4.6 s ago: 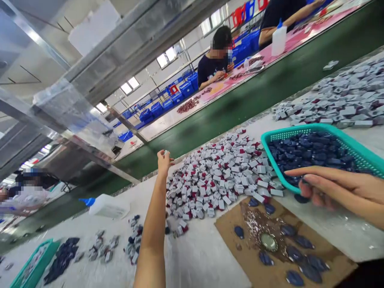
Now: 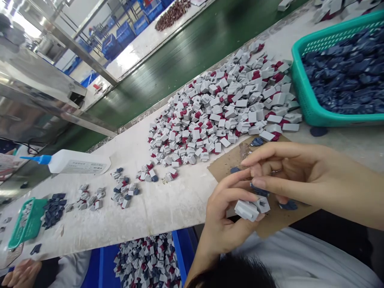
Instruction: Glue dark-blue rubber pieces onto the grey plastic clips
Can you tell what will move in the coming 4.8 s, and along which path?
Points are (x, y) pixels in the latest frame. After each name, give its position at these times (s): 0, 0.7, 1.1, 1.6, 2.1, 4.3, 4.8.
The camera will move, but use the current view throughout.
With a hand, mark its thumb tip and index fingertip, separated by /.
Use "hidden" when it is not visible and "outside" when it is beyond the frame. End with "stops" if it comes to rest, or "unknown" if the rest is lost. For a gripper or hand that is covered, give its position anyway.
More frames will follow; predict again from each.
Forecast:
grey plastic clip: (251, 209) (249, 203) (245, 201) (238, 192) (225, 188) hidden hidden
grey plastic clip: (285, 4) (285, 4) (285, 4) (285, 4) (285, 4) (196, 40) (201, 42)
dark-blue rubber piece: (259, 190) (255, 183) (254, 180) (250, 186) hidden hidden hidden
left hand: (264, 215)/(262, 201) (263, 210)/(258, 195) (259, 204)/(252, 193) (253, 197)/(244, 182) (228, 189)/(227, 181) (203, 56)/(198, 55) (230, 88)/(224, 79)
right hand: (259, 167)/(245, 158) (257, 180)/(238, 125) (258, 182)/(240, 160) (260, 191)/(232, 175) unknown

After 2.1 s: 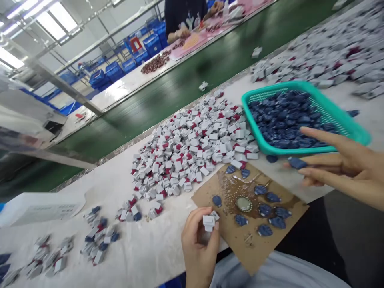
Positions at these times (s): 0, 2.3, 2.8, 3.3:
grey plastic clip: (203, 86) (174, 99) (172, 114) (168, 152)
left hand: (213, 221)/(211, 212) (181, 99)/(177, 98) (204, 125)/(199, 117) (171, 155)/(166, 149)

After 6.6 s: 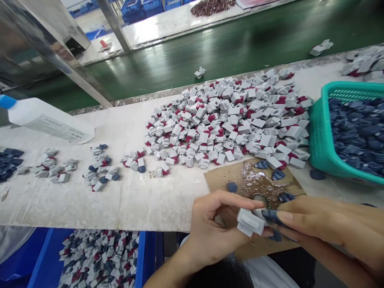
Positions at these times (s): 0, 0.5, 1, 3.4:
grey plastic clip: (251, 222) (248, 229) (235, 204) hidden
grey plastic clip: (200, 72) (200, 72) (200, 72) (140, 170)
left hand: (289, 264)/(263, 208) (265, 241)/(256, 220) (254, 217)/(237, 204) (150, 161)/(145, 167)

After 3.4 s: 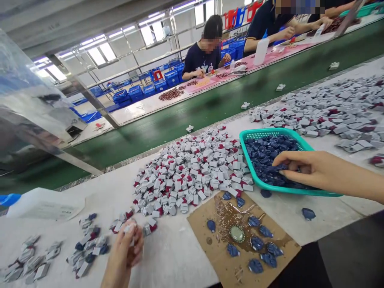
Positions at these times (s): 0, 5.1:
small bunch of assembled grey and blue clips: (88, 245) (57, 269)
left hand: (137, 220)/(134, 227) outside
right hand: (278, 172)/(274, 170) outside

